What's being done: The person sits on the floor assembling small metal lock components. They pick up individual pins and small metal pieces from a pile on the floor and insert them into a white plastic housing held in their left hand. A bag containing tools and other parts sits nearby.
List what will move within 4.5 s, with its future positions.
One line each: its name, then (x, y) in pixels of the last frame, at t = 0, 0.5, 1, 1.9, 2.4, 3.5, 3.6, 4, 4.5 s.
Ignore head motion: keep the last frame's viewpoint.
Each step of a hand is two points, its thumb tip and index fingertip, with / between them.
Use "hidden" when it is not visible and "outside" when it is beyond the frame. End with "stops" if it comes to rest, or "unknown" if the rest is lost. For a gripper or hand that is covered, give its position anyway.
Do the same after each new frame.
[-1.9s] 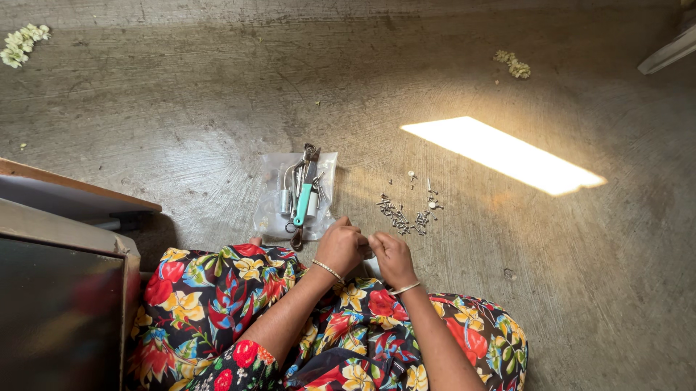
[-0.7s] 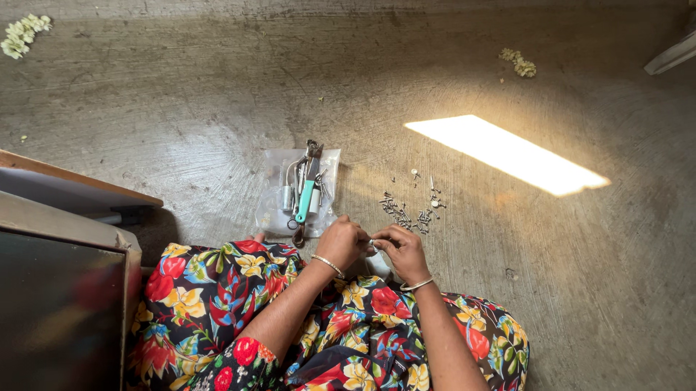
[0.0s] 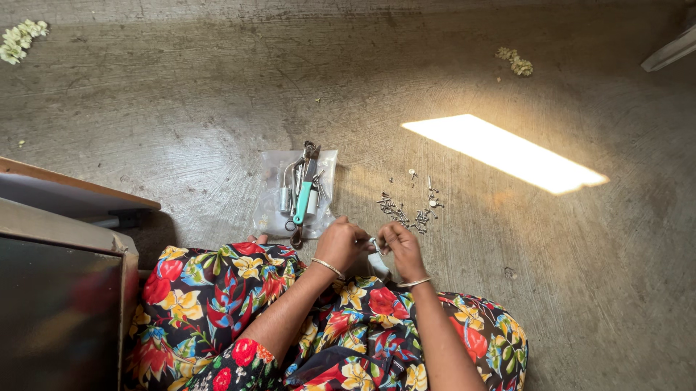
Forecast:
light grey cloth: (375, 263) (377, 265) (374, 267) (363, 251) (366, 256) (369, 250) stops
long metal screw: hidden hidden hidden (403, 230) (372, 233) (374, 227) (372, 225) hidden hidden
left hand: (372, 249)/(366, 240) (371, 253)/(366, 244) (372, 252)/(363, 250) (353, 219)/(356, 220) (355, 230)/(360, 221) (367, 230)/(365, 227) (367, 229)/(365, 226) (371, 229)/(371, 221) (367, 230)/(370, 215)
right hand: (381, 230)/(378, 239) (371, 245)/(373, 241) (376, 234)/(381, 253) (408, 223)/(407, 215) (374, 240)/(376, 232) (378, 231)/(376, 237) (377, 232)/(377, 236) (382, 230)/(381, 238) (384, 229)/(379, 242)

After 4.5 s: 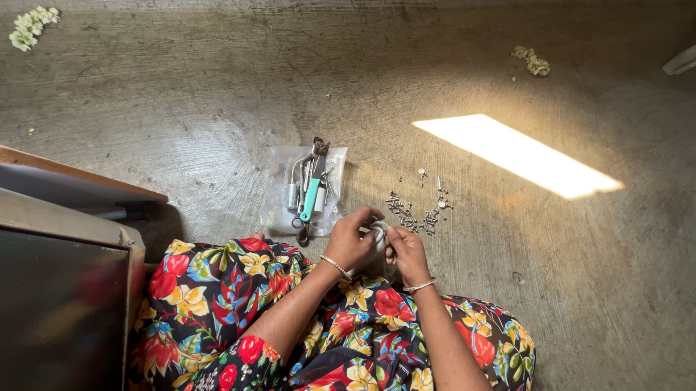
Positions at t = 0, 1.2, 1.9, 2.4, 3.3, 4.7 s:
long metal screw: hidden hidden (398, 230) (390, 235) hidden (366, 224)
left hand: (374, 231)/(378, 215) (391, 250)/(398, 220) (352, 223)/(366, 214) (376, 242)/(386, 214) (379, 237)/(382, 219) (376, 231)/(374, 217)
right hand: (391, 229)/(386, 242) (399, 234)/(392, 233) (403, 232)/(404, 226) (388, 236)/(394, 235) (388, 232)/(385, 247) (387, 231)/(385, 236)

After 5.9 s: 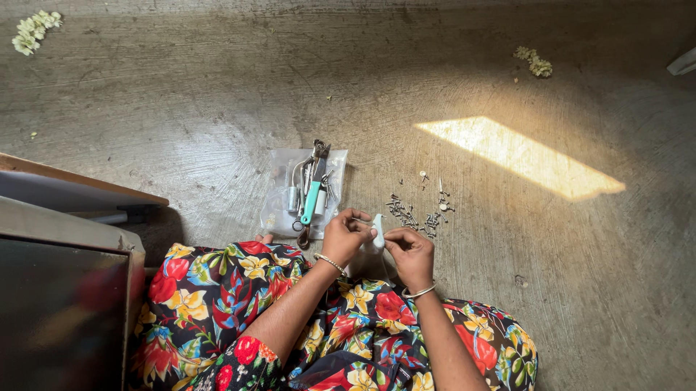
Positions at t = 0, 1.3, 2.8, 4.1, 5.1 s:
light grey cloth: (372, 250) (358, 249) (338, 252) (338, 252) (354, 257)
long metal screw: (369, 227) (350, 204) hidden hidden hidden
metal screw: hidden hidden (367, 241) (348, 249) (363, 230)
left hand: (374, 233)/(368, 220) (378, 284)/(376, 281) (327, 235)/(334, 218) (340, 237)/(342, 233) (361, 234)/(361, 210)
right hand: (385, 241)/(386, 239) (355, 208)/(355, 202) (368, 244)/(368, 238) (355, 248)/(353, 244) (365, 227)/(373, 231)

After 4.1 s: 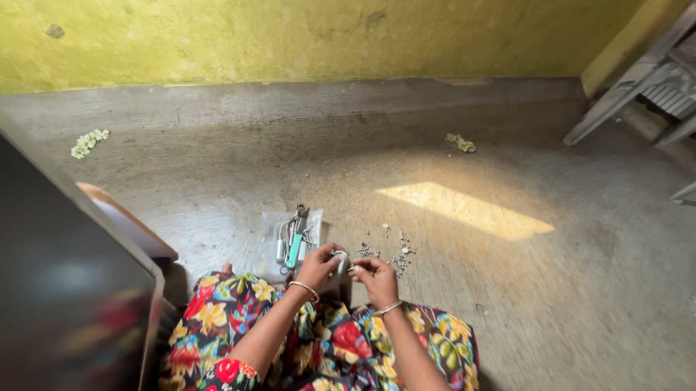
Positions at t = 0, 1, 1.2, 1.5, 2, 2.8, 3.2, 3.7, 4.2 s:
light grey cloth: (339, 272) (355, 281) (358, 276) (358, 264) (360, 260) (363, 265) stops
metal screw: (350, 268) (364, 255) (365, 249) (367, 242) (369, 231) hidden hidden hidden (372, 231)
left hand: (341, 257)/(344, 252) (362, 256)/(362, 232) (362, 252)/(363, 214) (365, 240)/(358, 197) (365, 235)/(356, 206) (369, 245)/(367, 211) (370, 242)/(371, 208) (369, 242)/(371, 203) (374, 243)/(374, 201)
right hand: (357, 268)/(355, 263) (365, 252)/(374, 255) (370, 238)/(377, 251) (371, 229)/(377, 239) (370, 229)/(375, 228) (367, 235)/(376, 242) (370, 235)/(372, 233) (368, 229)/(377, 231) (371, 230)/(378, 231)

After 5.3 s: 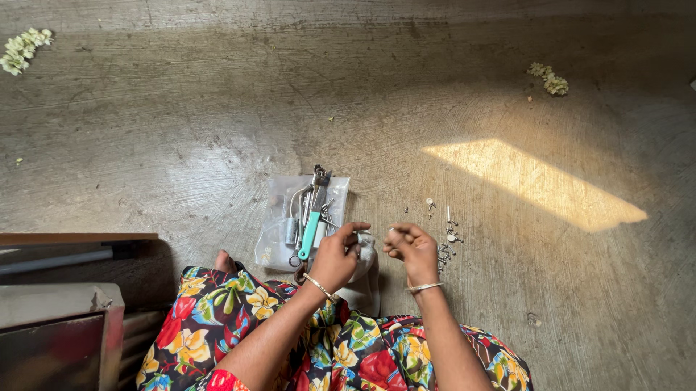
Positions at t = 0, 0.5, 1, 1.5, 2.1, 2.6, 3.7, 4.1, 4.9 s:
left hand: (357, 249)/(367, 227) (368, 251)/(367, 230) (370, 247)/(361, 242) (364, 243)/(360, 226) (383, 267)/(384, 247) (363, 241)/(363, 226) (366, 243)/(365, 228) (368, 251)/(371, 238) (370, 247)/(366, 228)
right hand: (393, 233)/(392, 227) (376, 245)/(377, 240) (376, 240)/(371, 253) (372, 242)/(376, 246) (393, 241)/(387, 253) (371, 245)/(374, 245) (375, 242)/(380, 242) (384, 244)/(381, 244) (382, 244)/(372, 244)

